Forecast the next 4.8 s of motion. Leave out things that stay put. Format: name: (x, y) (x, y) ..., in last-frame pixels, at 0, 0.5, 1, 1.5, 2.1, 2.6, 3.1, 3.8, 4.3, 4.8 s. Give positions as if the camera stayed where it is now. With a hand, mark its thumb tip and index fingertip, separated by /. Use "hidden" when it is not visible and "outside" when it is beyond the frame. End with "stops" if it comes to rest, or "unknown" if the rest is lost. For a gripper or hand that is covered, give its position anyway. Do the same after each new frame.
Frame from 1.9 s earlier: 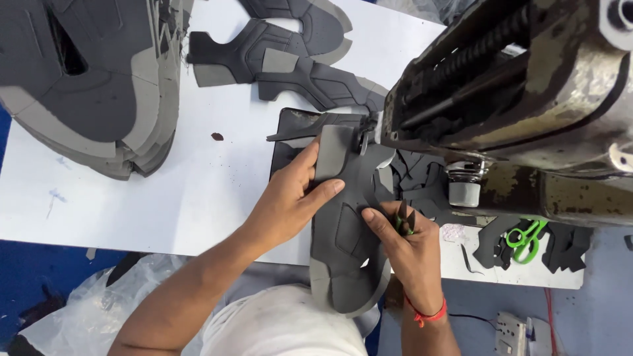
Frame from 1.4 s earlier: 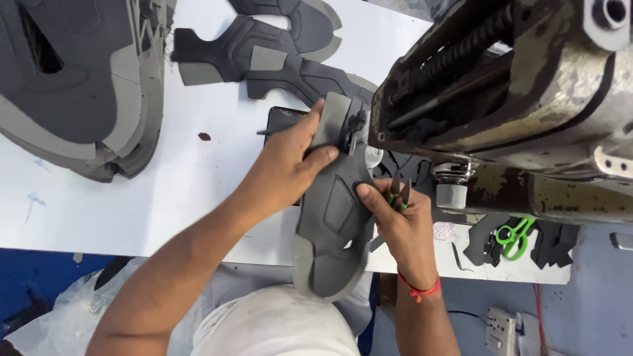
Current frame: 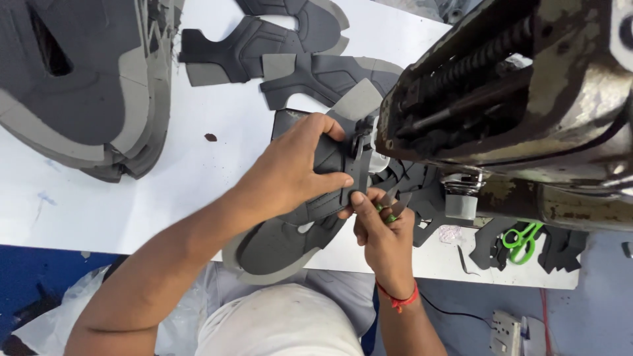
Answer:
green-handled thread snips: (390, 208) (391, 191) (434, 250) (453, 266) (381, 273) (444, 269) (453, 248) (269, 200) (344, 257) (267, 293)
black and grey shoe upper: (307, 206) (302, 186) (331, 209) (364, 222) (363, 204) (375, 210) (377, 200) (371, 267) stops
black and grey shoe upper: (331, 79) (331, 79) (331, 79) (331, 79) (331, 79) (331, 79) (246, 15) (48, 215) (164, 126) (274, 63)
left hand: (346, 180)/(333, 136) (348, 162)/(341, 112) (337, 153)/(327, 122) (334, 160)/(319, 134) (307, 43)/(295, 52) (359, 104)/(343, 111) outside (144, 191)/(56, 150) (132, 122)/(98, 48) unknown
right hand: (359, 194)/(349, 201) (362, 174)/(347, 185) (413, 220)/(403, 216) (445, 253)/(432, 220) (362, 254)/(362, 239) (417, 248)/(424, 232) (429, 236)/(439, 219) (238, 204)/(276, 201) (301, 260)/(336, 237) (238, 305)/(268, 260)

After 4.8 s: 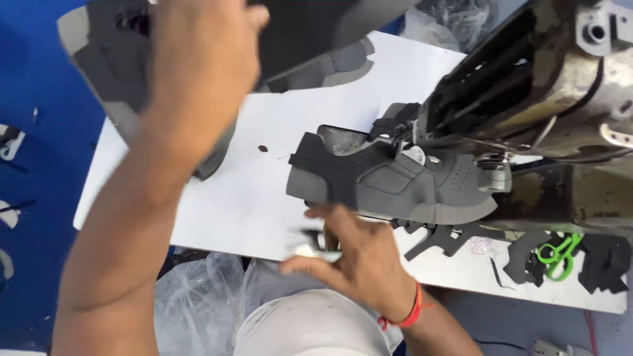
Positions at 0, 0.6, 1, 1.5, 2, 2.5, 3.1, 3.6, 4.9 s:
green-handled thread snips: (318, 242) (460, 199) (452, 194) (460, 173) (456, 184) (458, 200) (460, 201) (460, 190) hidden
black and grey shoe upper: (401, 180) (404, 174) (396, 165) (393, 155) (390, 156) (403, 144) (407, 152) (397, 127) (371, 133)
black and grey shoe upper: (342, 53) (365, 50) stops
right hand: (294, 248)/(320, 216) (430, 187)/(448, 160) (423, 182)/(434, 164) (432, 160)/(430, 158) (425, 175)/(423, 161) (432, 181)/(437, 167) (434, 181)/(438, 167) (435, 171)/(438, 158) (488, 189)/(494, 177)

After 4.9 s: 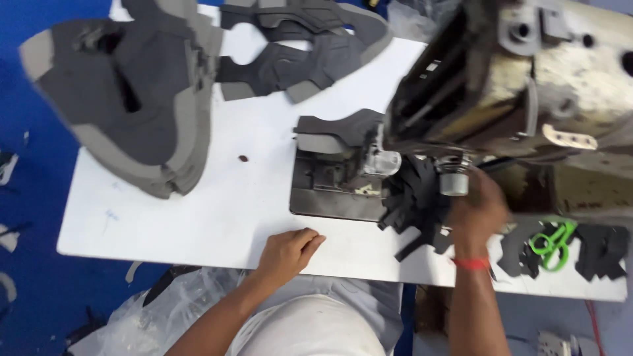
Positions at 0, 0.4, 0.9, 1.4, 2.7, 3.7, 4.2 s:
green-handled thread snips: hidden hidden (397, 303) (418, 293) (427, 291) (456, 294) (390, 256)
black and grey shoe upper: (131, 104) (131, 104) (131, 104) (145, 104) (343, 246) (348, 241) (353, 240)
black Y-shaped overlay piece: hidden (358, 225) (354, 288) (364, 281) (354, 223) (405, 262) (341, 219)
left hand: (322, 241)/(316, 241) (363, 240)/(373, 244) (342, 297)/(338, 302) (138, 97)/(74, 89) (281, 263)/(280, 233) (327, 223)/(319, 194) (345, 252)/(328, 206)
right hand: (466, 185)/(471, 172) (383, 286)/(374, 267) (368, 292)/(380, 264) (390, 284)/(394, 271) (394, 281)/(401, 276) (425, 272)/(428, 266) (366, 245)/(365, 236)

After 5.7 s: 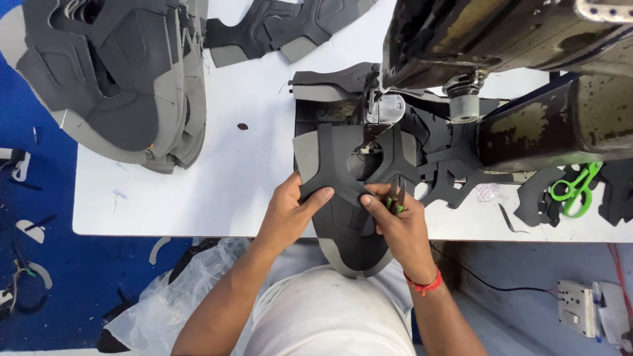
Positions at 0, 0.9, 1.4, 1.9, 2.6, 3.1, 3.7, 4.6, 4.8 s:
green-handled thread snips: (398, 197) (396, 200) (449, 200) (451, 201) (401, 206) (424, 239) (423, 239) (418, 228) (420, 224)
black and grey shoe upper: (354, 206) (353, 204) (355, 205) (356, 206) (357, 205) (373, 208) (374, 203) (372, 193) (369, 192)
black Y-shaped overlay piece: (334, 178) (322, 171) (319, 171) (325, 172) (341, 179) (369, 185) (369, 186) (366, 178) (364, 176)
left hand: (330, 190)/(331, 175) (328, 182)/(322, 171) (325, 182)/(320, 171) (330, 183)/(324, 170) (340, 193)/(335, 178) (362, 184)/(358, 147) (359, 175)/(349, 173) (355, 160)/(344, 145) (356, 155)/(349, 146)
right hand: (364, 199)/(362, 191) (372, 203)/(363, 196) (426, 190)/(416, 184) (429, 189)/(416, 183) (369, 205)/(366, 193) (388, 226)/(395, 214) (387, 229)/(393, 217) (385, 220)/(390, 209) (386, 216)/(391, 205)

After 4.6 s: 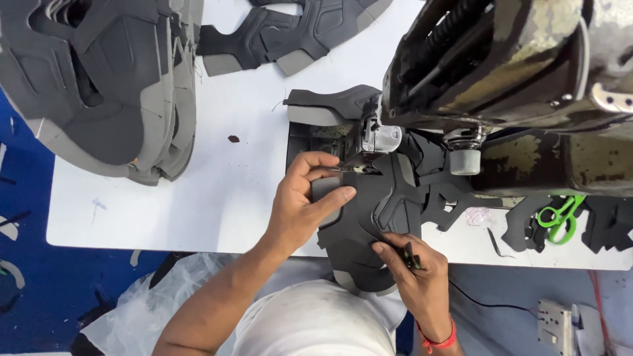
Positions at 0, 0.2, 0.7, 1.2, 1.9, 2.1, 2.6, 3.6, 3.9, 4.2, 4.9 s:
green-handled thread snips: (410, 258) (413, 254) (423, 238) (420, 231) (427, 195) (423, 181) (401, 170) (402, 178) (393, 180) (395, 162) (479, 216)
black and grey shoe upper: (366, 222) (363, 220) (364, 208) (363, 209) (365, 196) (359, 187) (330, 165) (324, 186) (318, 176) (312, 167) (374, 184)
black Y-shaped overlay piece: (360, 206) (358, 203) (367, 186) (366, 178) (367, 156) (364, 145) (366, 136) (366, 140) (361, 137) (361, 122) (340, 104)
left hand: (350, 191)/(340, 172) (352, 184)/(344, 173) (367, 150)/(359, 140) (364, 147)/(350, 122) (350, 152)/(343, 148) (348, 136)/(349, 128) (356, 106)/(359, 83) (358, 151)/(343, 114) (350, 153)/(341, 111) (352, 137)/(344, 89) (350, 135)/(324, 110)
right hand: (377, 247)/(383, 236) (379, 243)/(384, 232) (384, 226)/(387, 218) (386, 218)/(389, 210) (389, 188)/(391, 184) (385, 175)/(386, 174) (368, 161)/(363, 171) (370, 172)/(362, 183) (364, 169)/(354, 181) (365, 150)/(354, 164) (443, 196)/(435, 182)

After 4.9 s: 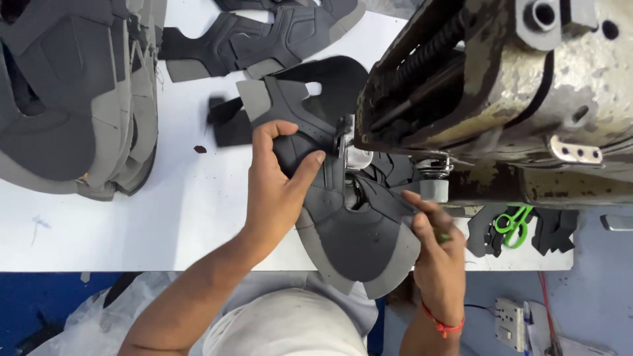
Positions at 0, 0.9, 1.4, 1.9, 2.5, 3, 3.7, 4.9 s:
green-handled thread snips: (444, 233) (423, 271) (424, 250) (439, 243) (442, 202) (437, 199) (287, 184) hidden
black and grey shoe upper: (321, 84) (321, 84) (321, 84) (321, 84) (321, 84) (253, 120) (137, 47) (244, 57)
black and grey shoe upper: (346, 203) (352, 203) (342, 197) (350, 207) (349, 194) (340, 188) (365, 283) (365, 283)
black Y-shaped overlay piece: (312, 124) (314, 129) (305, 113) (312, 126) (300, 144) (298, 136) hidden (283, 222)
left hand: (322, 155)/(296, 130) (307, 183)/(302, 157) unknown
right hand: (411, 213)/(404, 199) (383, 249)/(401, 223) (385, 231)/(404, 206) (400, 233)/(448, 195) (410, 197)/(423, 187) (407, 197)/(423, 168) (246, 179)/(288, 167) unknown

